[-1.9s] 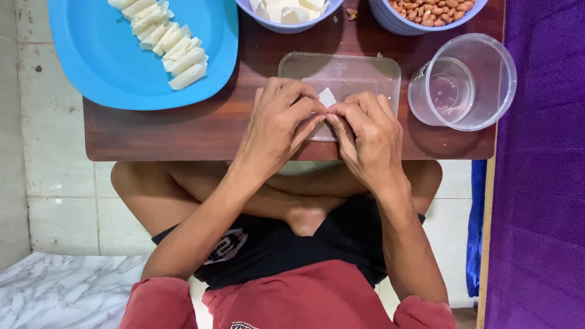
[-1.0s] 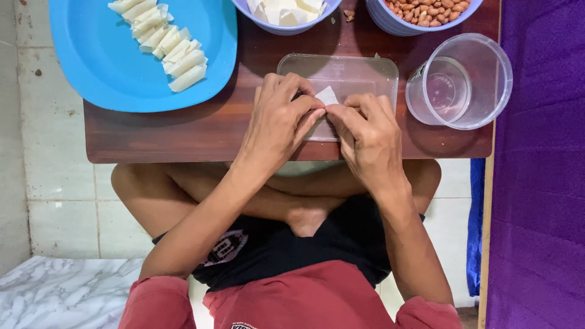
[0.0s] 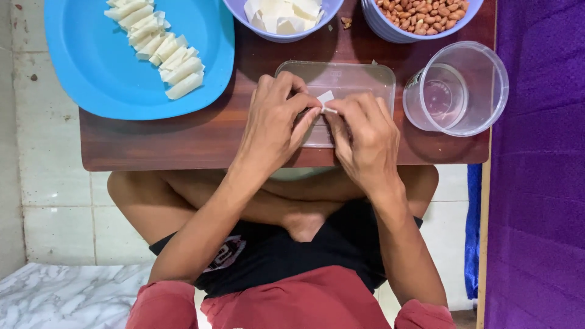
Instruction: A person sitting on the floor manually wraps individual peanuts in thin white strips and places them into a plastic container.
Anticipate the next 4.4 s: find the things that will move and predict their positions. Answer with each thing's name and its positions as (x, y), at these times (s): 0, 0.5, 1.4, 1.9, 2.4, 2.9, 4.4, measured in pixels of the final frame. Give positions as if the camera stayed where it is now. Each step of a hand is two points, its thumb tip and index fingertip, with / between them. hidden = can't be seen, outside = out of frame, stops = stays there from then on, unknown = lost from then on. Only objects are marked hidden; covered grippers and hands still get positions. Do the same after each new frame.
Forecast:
small rolled white wrapper: (325, 103) (324, 100) (312, 106) (313, 108) (309, 110) (312, 113) (382, 106)
left hand: (320, 110)/(315, 112) (321, 111)/(316, 110) (312, 112)/(311, 107) (315, 113)/(309, 109) (315, 117)/(305, 110) (321, 128)/(315, 115) (381, 114)/(379, 76)
right hand: (328, 109)/(328, 108) (326, 109)/(327, 108) (320, 108)/(317, 108) (319, 110)/(314, 110) (315, 116)/(307, 118) (322, 114)/(314, 132) (401, 127)/(427, 118)

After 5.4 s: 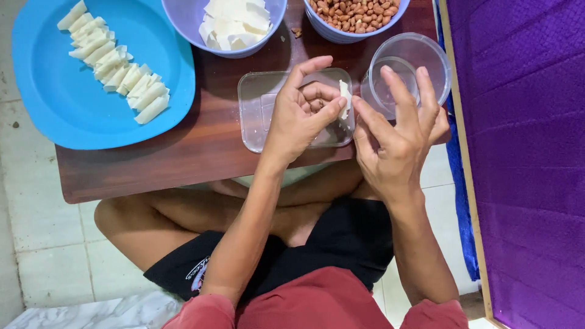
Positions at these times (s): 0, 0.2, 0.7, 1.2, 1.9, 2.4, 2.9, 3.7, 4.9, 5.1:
small rolled white wrapper: (345, 99) (344, 98) (349, 97) (349, 98) (347, 100) (343, 107) (346, 110) (329, 105) (107, 89) (106, 87)
left hand: (341, 107)/(329, 62) (340, 106)/(326, 60) (344, 110)/(332, 61) (345, 110)/(334, 64) (345, 112)/(336, 67) (343, 112)/(345, 103) (345, 116)/(348, 107) (330, 115)/(331, 87) (67, 91)/(54, 72) (64, 89)/(53, 71)
right hand: (356, 119)/(351, 97) (356, 120)/(348, 99) (350, 115)/(356, 100) (351, 106)/(359, 109) (349, 119)/(347, 104) (343, 115)/(349, 107) (346, 114)/(354, 112) (335, 117)/(338, 109) (104, 72)/(107, 76) (106, 71)/(107, 72)

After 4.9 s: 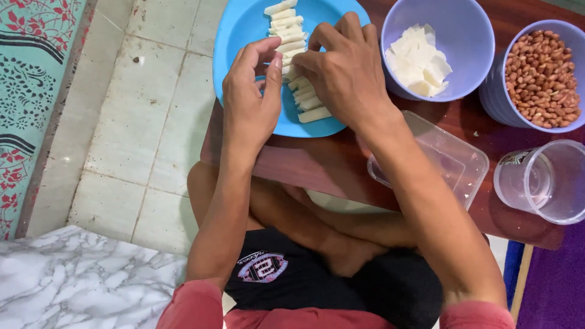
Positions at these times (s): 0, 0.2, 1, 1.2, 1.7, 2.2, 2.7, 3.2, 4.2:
thin white wrapper sheet: hidden hidden hidden hidden hidden (437, 97) (446, 148) (444, 145) (428, 163)
purple bowl of white wrappers: (437, 48) (437, 48) (437, 48) (437, 48) (419, 63) (425, 72) (443, 65) stops
left hand: (280, 62)/(279, 41) (278, 59)/(278, 40) (405, 125)/(419, 111) (402, 124)/(415, 111) (412, 112)/(415, 106) (430, 88)/(414, 96) (449, 145)/(438, 148) (438, 146)/(429, 144) (437, 148)/(411, 172)
right hand: (302, 56)/(300, 59) (304, 55)/(303, 56) (430, 107)/(442, 90) (426, 119)/(425, 115) (406, 147)/(413, 132) (425, 150)/(433, 132) (464, 141)/(482, 132) (469, 141)/(480, 128) (448, 149)/(457, 126)

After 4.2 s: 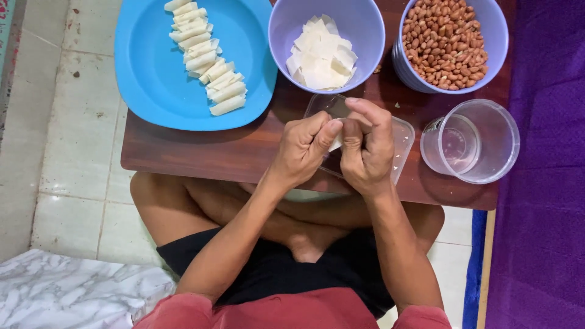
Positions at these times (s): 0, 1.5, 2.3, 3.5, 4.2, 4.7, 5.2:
thin white wrapper sheet: (336, 137) (343, 144) (361, 150) (360, 145) (355, 141) (363, 142) (360, 138)
left hand: (338, 121)/(327, 149) (339, 123)/(340, 139) (363, 149)/(347, 154) (360, 147)/(347, 160) (351, 140)/(346, 149) (352, 138)/(350, 150) (345, 132)/(339, 117)
right hand: (351, 120)/(352, 97) (355, 142)/(377, 116) (379, 135)/(397, 110) (379, 149)/(397, 124) (365, 146)/(404, 127) (379, 142)/(412, 125) (372, 141)/(394, 128)

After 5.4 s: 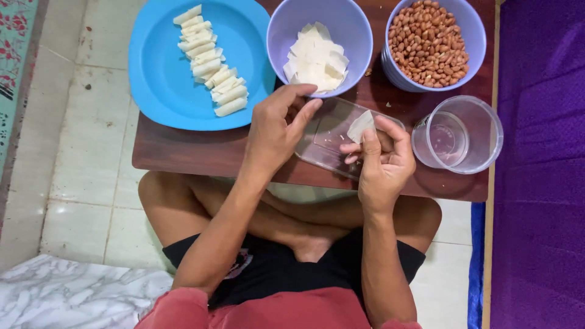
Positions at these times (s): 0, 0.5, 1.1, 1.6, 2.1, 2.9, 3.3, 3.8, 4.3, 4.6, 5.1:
thin white wrapper sheet: (361, 127) (364, 103) (345, 91) (326, 81) (349, 88) (346, 133) (352, 136) (348, 137) (347, 140) (338, 141) (342, 147)
purple bowl of white wrappers: (320, 46) (321, 61) (322, 65) (317, 55) (323, 53) stops
left hand: (320, 101)/(318, 87) (312, 125)/(312, 119) (303, 133)/(304, 124) (304, 112)/(306, 105) (313, 103)/(308, 91) (339, 132)/(341, 108) (341, 132)/(339, 120) (345, 136)/(351, 134) (348, 156)/(347, 134) (345, 148)/(341, 135) (344, 139)/(347, 136)
right hand: (371, 133)/(378, 123) (374, 111)/(385, 99) (296, 92)/(282, 81) (335, 85)/(339, 66) (351, 92)/(357, 76) (359, 137)/(371, 120) (354, 141)/(366, 124) (360, 140)/(359, 133) (367, 142)/(366, 134) (357, 146)/(364, 134) (352, 144)/(354, 136)

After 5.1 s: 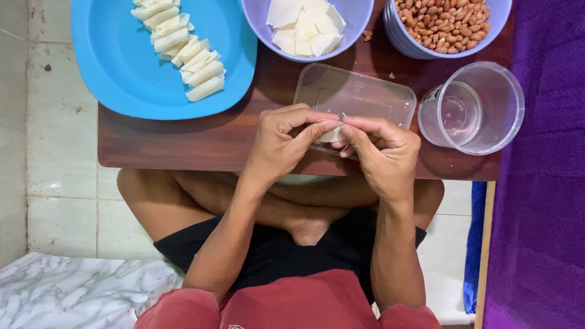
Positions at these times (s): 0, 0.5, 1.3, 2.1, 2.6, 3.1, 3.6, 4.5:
thin white wrapper sheet: (333, 133) (339, 128) (333, 127) (334, 128) (340, 122) (344, 132) (346, 139) (350, 133)
left hand: (333, 125)/(337, 121) (331, 121)/(337, 117) (330, 117)/(341, 117) (329, 120)/(335, 118) (330, 116)/(335, 112) (332, 128)/(337, 120) (337, 137)/(339, 129) (341, 139)/(338, 143)
right hand: (344, 128)/(347, 119) (341, 130)/(348, 111) (346, 125)/(347, 116) (346, 126)/(347, 116) (330, 127)/(342, 106) (360, 147)/(361, 133) (350, 140)/(354, 129) (350, 141)/(347, 140)

